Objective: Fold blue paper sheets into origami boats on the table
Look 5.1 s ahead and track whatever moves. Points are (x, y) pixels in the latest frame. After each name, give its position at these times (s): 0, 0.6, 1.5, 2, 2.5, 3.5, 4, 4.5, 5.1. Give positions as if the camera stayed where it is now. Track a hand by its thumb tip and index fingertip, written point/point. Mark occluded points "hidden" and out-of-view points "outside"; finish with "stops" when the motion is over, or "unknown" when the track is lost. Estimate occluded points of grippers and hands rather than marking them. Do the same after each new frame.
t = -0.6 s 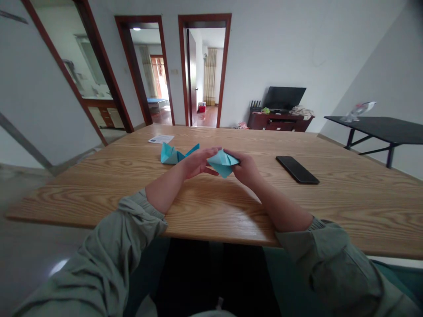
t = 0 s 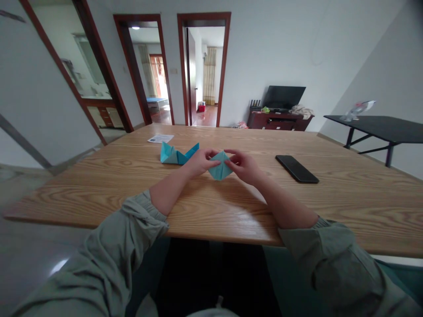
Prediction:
light blue origami boat: (221, 166) (223, 169) (222, 177) (224, 177) (229, 179) (220, 164) (209, 158) (209, 158) (231, 158)
dark blue origami boat: (188, 155) (188, 155) (188, 155) (188, 155) (188, 155) (188, 155) (188, 155) (187, 158) (214, 159)
light blue origami paper: (169, 155) (169, 155) (169, 155) (169, 155) (169, 155) (169, 155) (169, 155) (170, 156) (194, 158)
left hand: (222, 163)/(222, 156) (223, 168)/(223, 166) (214, 171)/(217, 172) (211, 176)/(219, 178) (217, 191)/(224, 181) (213, 170)/(216, 166) (199, 149)/(200, 142) (172, 152)/(166, 147) (186, 164)/(191, 160)
right hand: (225, 162)/(222, 153) (225, 166)/(224, 165) (235, 168)/(233, 170) (239, 169)/(232, 169) (240, 169)/(233, 169) (242, 155)/(241, 149) (239, 166)/(237, 164) (236, 170)/(234, 168) (237, 167)/(236, 161)

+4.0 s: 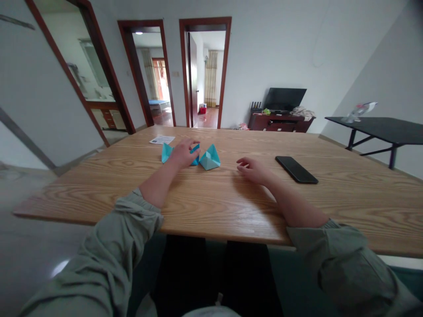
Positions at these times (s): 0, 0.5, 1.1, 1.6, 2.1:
light blue origami boat: (210, 159) (210, 159) (230, 159) (233, 160) (237, 162)
dark blue origami boat: (194, 155) (187, 159) (214, 160) stops
light blue origami paper: (167, 154) (170, 158) (194, 159) (189, 161) (194, 160)
left hand: (199, 150)/(200, 144) (172, 153)/(167, 148) (187, 165)/(191, 161) (180, 163)/(182, 162) (187, 166)/(191, 161)

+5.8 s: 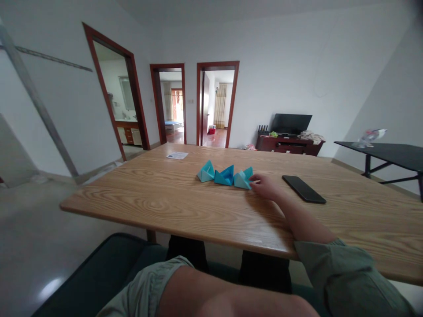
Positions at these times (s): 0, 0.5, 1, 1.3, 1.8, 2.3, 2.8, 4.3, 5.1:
light blue origami boat: (243, 180) (243, 180) (252, 179) (245, 179) (246, 179) (247, 177) (253, 178) stops
right hand: (250, 184)/(249, 181) (251, 183)/(249, 182) (252, 183)/(249, 182) (252, 184)/(250, 183) (250, 186)/(249, 185) (243, 173)/(239, 172) (256, 180)/(258, 175) (253, 187)/(250, 184) unknown

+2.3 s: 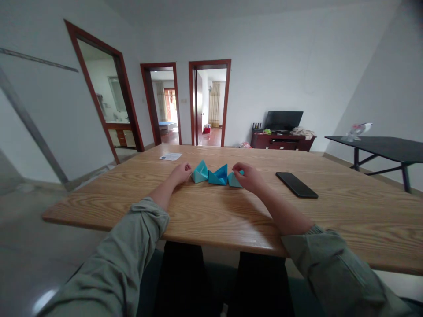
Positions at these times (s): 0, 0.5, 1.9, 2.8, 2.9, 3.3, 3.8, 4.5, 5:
light blue origami paper: (200, 173) (200, 173) (200, 173) (201, 172) (200, 172) (199, 169) (227, 169) (224, 165) (223, 165)
left hand: (191, 171)/(190, 170) (192, 171)/(193, 169) (190, 172)/(191, 171) (195, 172)/(193, 174) (201, 176)/(198, 168) (197, 175)/(195, 175) (217, 170)/(214, 169) (225, 167)/(221, 167) (221, 160)/(222, 158)
right hand: (236, 172)/(233, 171) (250, 178)/(252, 173) (248, 186)/(245, 183) unknown

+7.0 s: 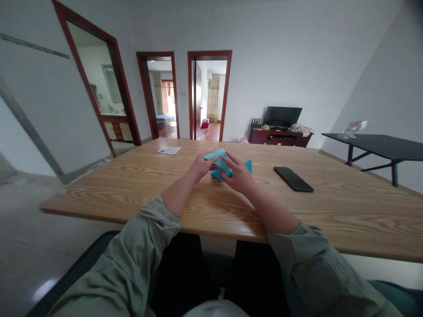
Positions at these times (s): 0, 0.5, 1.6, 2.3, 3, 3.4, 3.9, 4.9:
light blue origami paper: (220, 161) (229, 164) (232, 154) (233, 156) (225, 153) (222, 151) (224, 161) (222, 167)
left hand: (220, 157)/(220, 154) (230, 168)/(227, 168) (230, 163)/(235, 159) (232, 169)/(235, 155) (211, 155)/(212, 151) (212, 149)/(209, 145) (218, 150)/(215, 144) (220, 160)/(214, 157)
right hand: (222, 173)/(220, 157) (224, 170)/(224, 156) (228, 165)/(230, 160) (233, 166)/(231, 157) (235, 161)/(234, 161) (234, 165)/(235, 153) (227, 163)/(228, 170) (224, 170)/(228, 154)

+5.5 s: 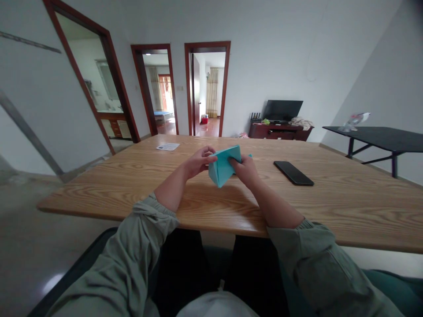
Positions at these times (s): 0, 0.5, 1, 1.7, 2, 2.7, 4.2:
light blue origami paper: (223, 165) (230, 162) (229, 162) (226, 161) (223, 158) (215, 136) (184, 180)
left hand: (217, 159)/(214, 155) (228, 171)/(223, 157) (230, 170)/(225, 162) (225, 161)/(226, 156) (223, 154)/(221, 148) (193, 138)/(189, 142) (195, 181)/(190, 171)
right hand: (231, 160)/(232, 166) (226, 160)/(226, 160) (230, 160)/(228, 159) (228, 161)/(224, 155) (225, 158)/(222, 154) (243, 144)/(245, 149) (200, 191)/(207, 196)

